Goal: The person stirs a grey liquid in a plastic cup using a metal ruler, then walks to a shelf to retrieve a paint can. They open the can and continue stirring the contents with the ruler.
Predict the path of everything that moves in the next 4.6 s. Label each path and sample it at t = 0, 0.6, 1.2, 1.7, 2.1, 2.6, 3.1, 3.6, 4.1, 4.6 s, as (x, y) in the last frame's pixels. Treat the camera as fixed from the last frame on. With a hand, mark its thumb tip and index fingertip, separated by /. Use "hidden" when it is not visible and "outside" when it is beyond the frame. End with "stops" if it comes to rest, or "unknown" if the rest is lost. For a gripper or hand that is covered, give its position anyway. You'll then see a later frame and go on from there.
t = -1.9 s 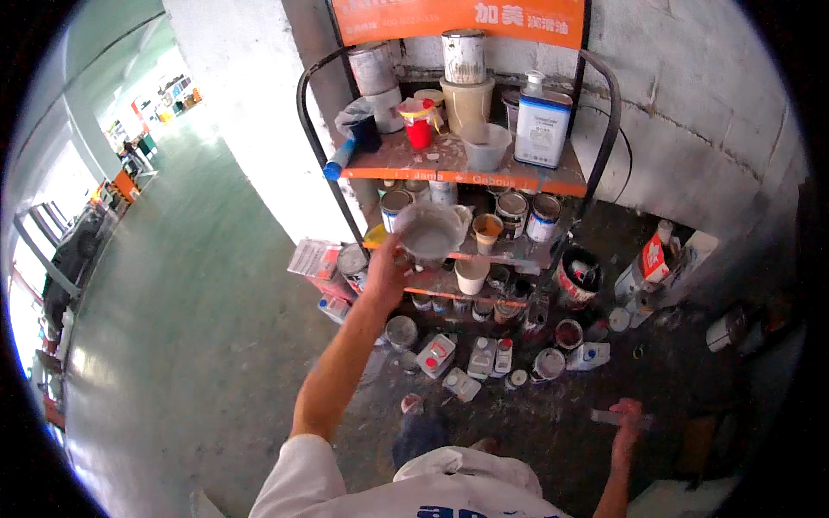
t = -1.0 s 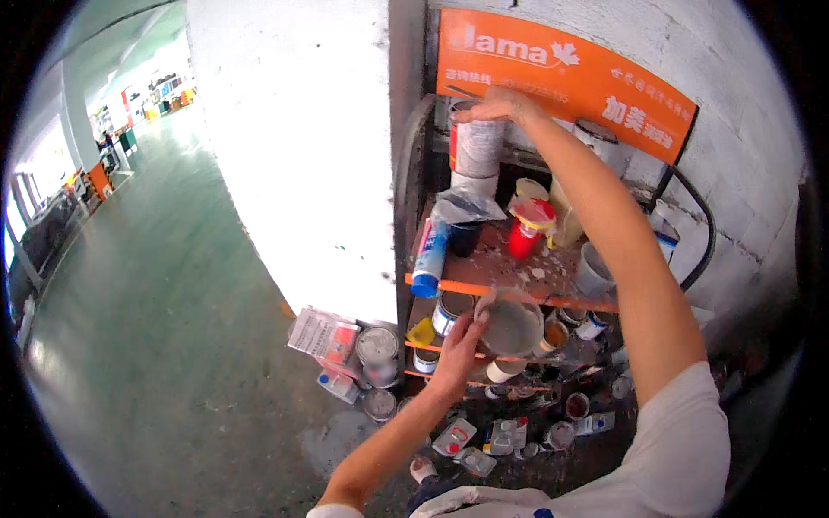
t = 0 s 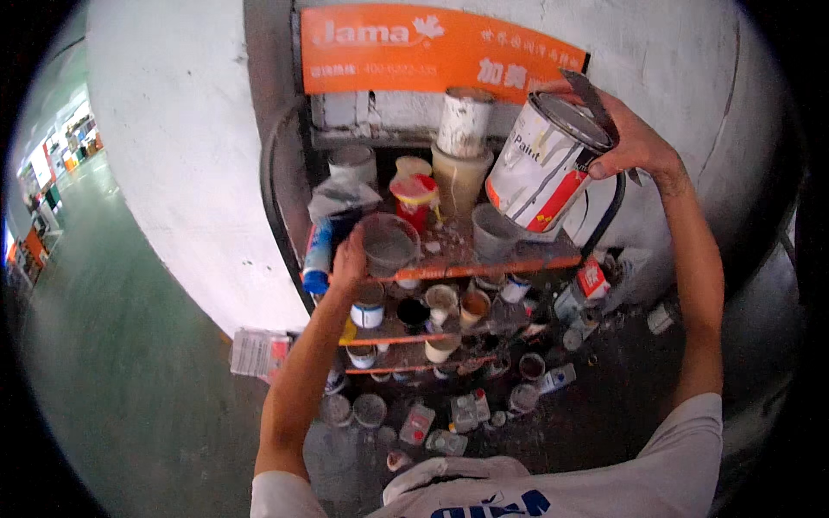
metal ruler: (604, 117) (595, 265) (563, 378) (583, 366) (657, 339) (654, 353) (647, 330) (646, 288) (575, 308) (593, 340)
white and red paint can: (545, 166) (551, 291) (518, 390) (514, 391) (518, 394) (502, 401) (544, 403) (549, 375) (540, 413) (466, 431)
round metal paint can lid: (574, 119) (588, 267) (558, 380) (581, 385) (633, 338) (633, 341) (609, 347) (622, 313) (570, 350) (484, 381)
left hand: (357, 225)/(368, 231) (346, 239)/(348, 240) (471, 385)/(487, 367) (474, 387)/(495, 367) (475, 362)/(512, 337) (459, 393)/(491, 377) (492, 369)/(523, 359) (494, 324)/(536, 315) (489, 368)/(523, 364) (433, 411)/(460, 396)
right hand: (588, 180)/(550, 86) (591, 322)/(575, 230) (564, 416)/(551, 343) (575, 418)/(585, 343) (626, 373)/(644, 311) (645, 359)/(653, 343) (627, 356)/(624, 347) (642, 317)/(621, 312) (586, 318)/(557, 325) (604, 307)/(589, 313)

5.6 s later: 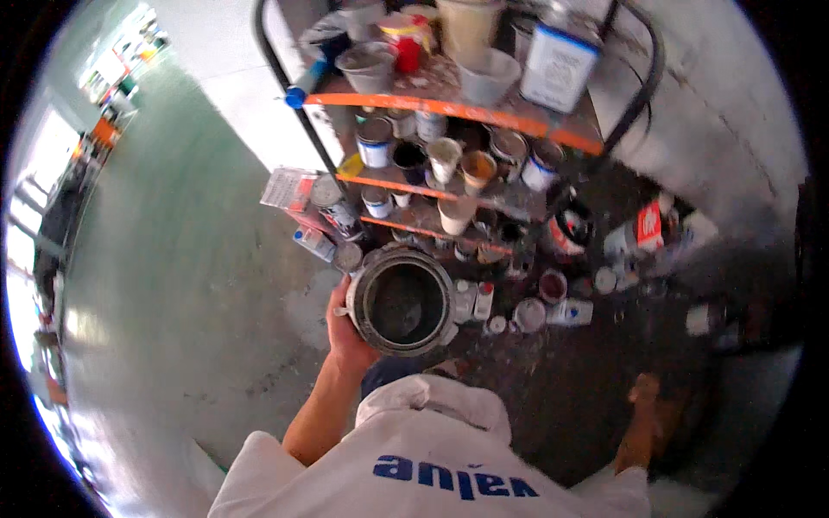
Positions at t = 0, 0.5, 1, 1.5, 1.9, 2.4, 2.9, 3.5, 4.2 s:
metal ruler: (583, 262) (586, 267) (524, 277) (434, 343) (411, 339) (473, 349) (434, 353) (425, 342) (418, 333)
white and red paint can: (402, 302) (331, 337) (291, 410) (255, 460) (248, 464) (281, 439) (303, 461) (323, 446) (305, 430)
round metal paint can lid: (369, 268) (341, 284) (265, 364) (218, 421) (212, 427) hidden hidden (302, 410) (284, 391)
left hand: (337, 283)/(372, 269) (282, 336)/(309, 315) (243, 411)/(256, 393) (206, 457)/(217, 439) (200, 467)/(207, 448) (246, 443)/(256, 426) (276, 473)/(289, 455) (290, 450)/(302, 438) (273, 434)/(283, 422)
right hand: (662, 365)/(662, 355) (638, 269)/(622, 260) (601, 300)/(586, 269) (501, 334)/(472, 313) (482, 342)/(455, 320) (491, 360)/(489, 343) (456, 357)/(451, 337) (446, 347)/(443, 324) (447, 348)/(445, 318)

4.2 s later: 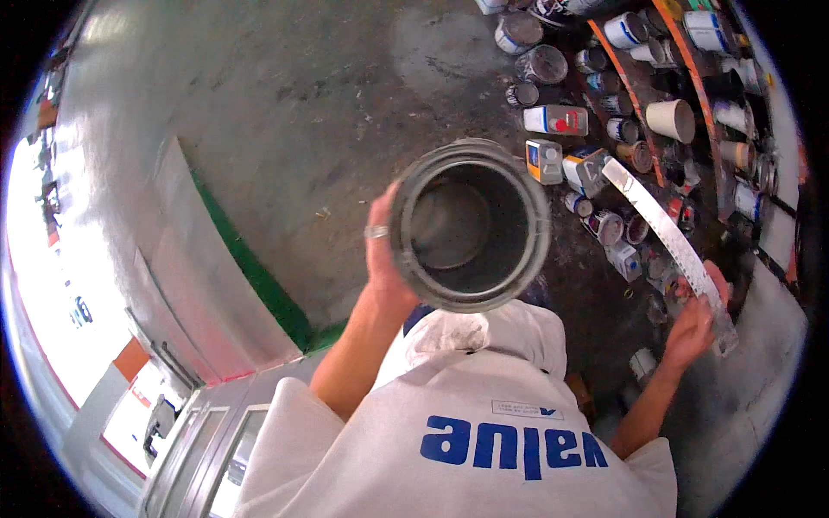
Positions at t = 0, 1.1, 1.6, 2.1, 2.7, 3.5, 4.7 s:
metal ruler: (676, 242) (664, 237) (662, 227) (650, 306) (649, 369) (648, 457) (562, 389)
white and red paint can: (469, 229) (408, 282) (365, 282) (523, 283) (657, 336) (663, 407) (654, 351)
round metal paint can lid: (475, 145) (404, 192) (337, 189) (592, 265) (670, 344) (671, 434) (660, 370)
left hand: (394, 198)/(429, 189) (321, 242)/(363, 227) (248, 258)/(286, 235) (528, 294)/(559, 253) (675, 320)/(668, 329) (681, 397)/(668, 403) (598, 406)/(597, 401)
right hand: (703, 302)/(710, 269) (698, 306)/(704, 267) (715, 310)/(707, 262) (641, 314)/(651, 297) (653, 365)/(657, 357) (654, 440)/(666, 442) (579, 380)/(570, 382)

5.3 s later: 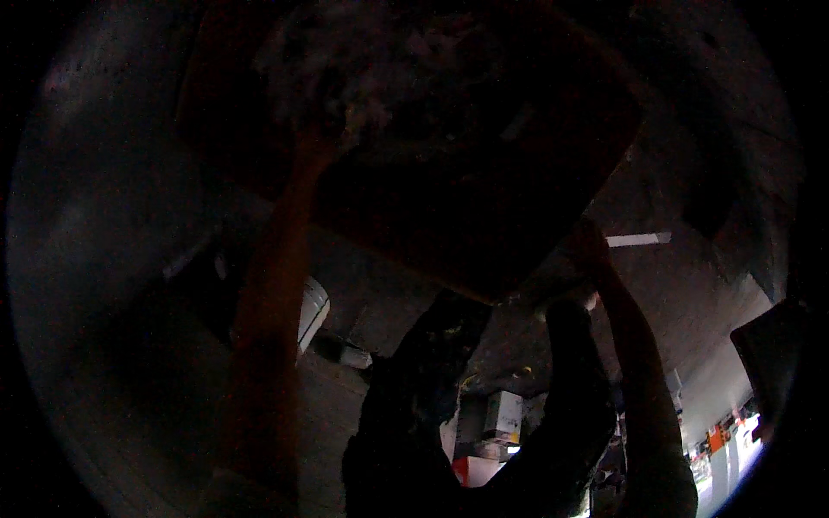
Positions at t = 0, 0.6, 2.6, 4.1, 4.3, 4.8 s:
metal ruler: (628, 241) (654, 304) hidden (416, 217) (420, 210) (432, 251)
crumpled whitish wiping sheet: (337, 71) (342, 86) (407, 113) (401, 120) (408, 122) (371, 107)
left hand: (345, 105)/(332, 99) (467, 177)/(456, 157) (408, 145)/(411, 133) (430, 206)/(430, 166) (409, 204)/(417, 161) (404, 179)/(403, 136)
right hand: (572, 253)/(571, 226) (649, 341)/(656, 310) (417, 216)/(426, 193) (433, 258)/(419, 246) (441, 268)/(439, 257) (456, 371)/(460, 345)

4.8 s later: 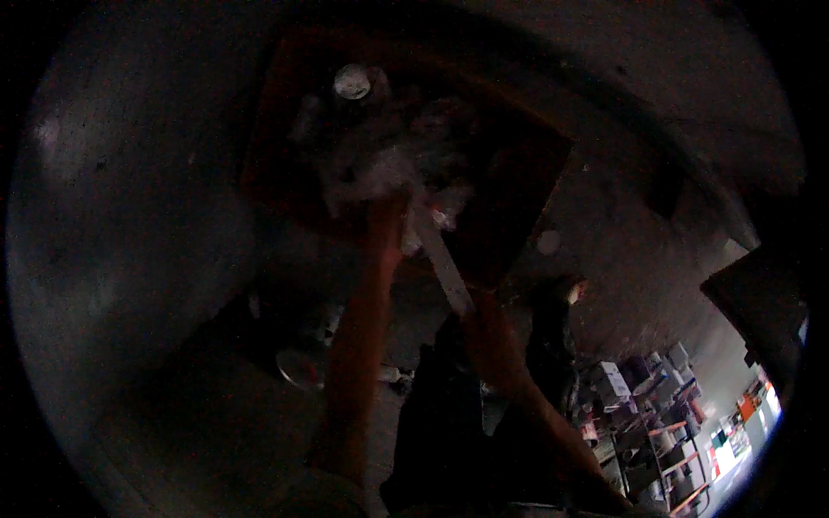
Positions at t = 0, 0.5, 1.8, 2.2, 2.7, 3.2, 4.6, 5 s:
metal ruler: (442, 263) (563, 246) (723, 444) (745, 448) (769, 389) hidden hidden hidden
white and red paint can: (315, 347) (315, 347) (607, 347) (667, 355) (728, 327) (777, 275) hidden hidden
round metal paint can lid: (302, 369) hidden (651, 415) (699, 426) (753, 367) (793, 310) hidden hidden
crumpled whitish wiping sheet: (391, 179) (419, 169) hidden hidden hidden hidden hidden hidden
left hand: (416, 221)/(411, 193) (390, 224)/(374, 195) (705, 422)/(691, 429) (752, 414)/(736, 428) unknown
right hand: (469, 336)/(469, 319) (542, 275)/(561, 268) (687, 475)/(701, 468) (733, 465)/(738, 447) (762, 399)/(761, 393) unknown

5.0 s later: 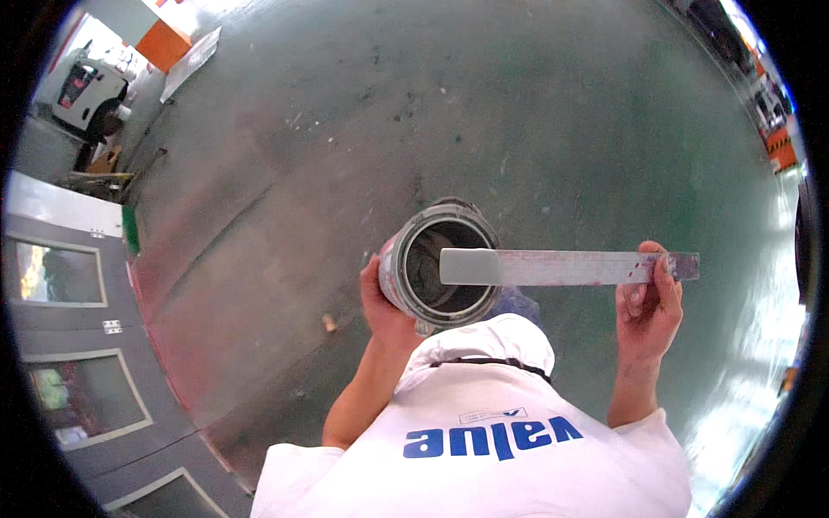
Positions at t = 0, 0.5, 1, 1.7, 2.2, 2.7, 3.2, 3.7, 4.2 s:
metal ruler: (570, 268) (506, 40) outside outside outside outside outside outside outside
white and red paint can: (439, 269) (430, 58) outside outside outside outside outside outside outside
left hand: (370, 265)/(407, 241) (393, 64)/(417, 52) outside outside outside outside outside outside outside
right hand: (666, 262)/(644, 247) (553, 5)/(542, 9) outside outside outside outside outside outside outside

